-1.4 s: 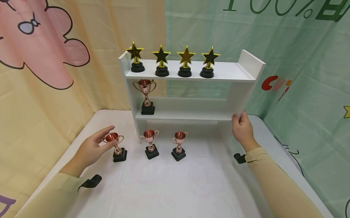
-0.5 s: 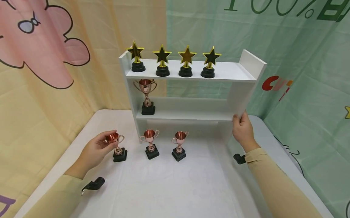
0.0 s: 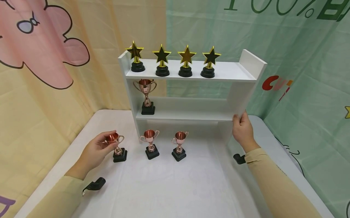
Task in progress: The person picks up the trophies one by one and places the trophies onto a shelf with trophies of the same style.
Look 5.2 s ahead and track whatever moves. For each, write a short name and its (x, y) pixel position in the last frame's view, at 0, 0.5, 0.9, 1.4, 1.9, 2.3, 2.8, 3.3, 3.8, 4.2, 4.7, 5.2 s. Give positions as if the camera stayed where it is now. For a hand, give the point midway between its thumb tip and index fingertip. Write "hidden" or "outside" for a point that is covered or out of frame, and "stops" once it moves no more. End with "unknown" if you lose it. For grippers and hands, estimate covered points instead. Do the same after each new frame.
bronze cup trophy with black base: (116, 147) (117, 147) (117, 147) (115, 145) (113, 142) (116, 139) (129, 128) (147, 118) (155, 113) (157, 110) (161, 106) (164, 102)
left hand: (115, 140) (115, 140) (115, 140) (112, 136) (110, 133) (113, 130) (127, 119) (146, 108) (155, 102) (157, 98) (161, 94) (166, 90)

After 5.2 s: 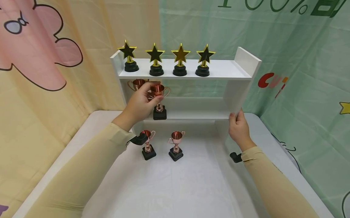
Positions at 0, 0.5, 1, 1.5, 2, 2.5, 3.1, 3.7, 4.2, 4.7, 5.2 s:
bronze cup trophy with black base: (159, 102) (163, 101) (166, 101) stops
left hand: (160, 90) (164, 89) (167, 89) (168, 88) (168, 89) (167, 89) (167, 89) (167, 88) (165, 87) (164, 88) (161, 88)

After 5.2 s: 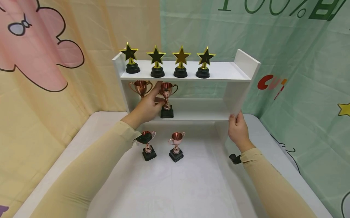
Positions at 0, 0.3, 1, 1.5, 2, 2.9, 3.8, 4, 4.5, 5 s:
left hand: (162, 89) (160, 91) (156, 99) (151, 110) (150, 127) (148, 138) (149, 144) (148, 144) stops

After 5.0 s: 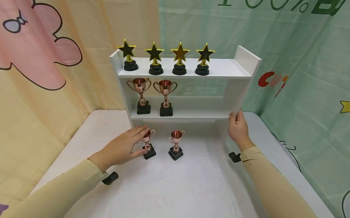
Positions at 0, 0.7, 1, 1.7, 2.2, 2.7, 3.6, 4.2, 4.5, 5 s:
bronze cup trophy with black base: (147, 144) (147, 144) (147, 144) (147, 144) (147, 144) (147, 144) (145, 142) (147, 134) (151, 131) (156, 126)
left hand: (146, 141) (146, 136) (146, 136) (148, 136) (148, 136) (147, 136) (146, 134) (147, 126) (150, 122) (155, 115)

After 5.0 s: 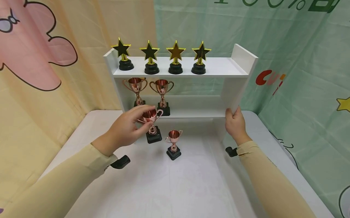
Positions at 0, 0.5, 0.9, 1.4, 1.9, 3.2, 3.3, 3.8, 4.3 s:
bronze cup trophy with black base: (152, 126) (158, 121) (163, 118) (168, 113) (175, 111) (186, 104) (186, 103) stops
left hand: (152, 115) (159, 110) (164, 107) (170, 102) (177, 99) (190, 91) (190, 90) stops

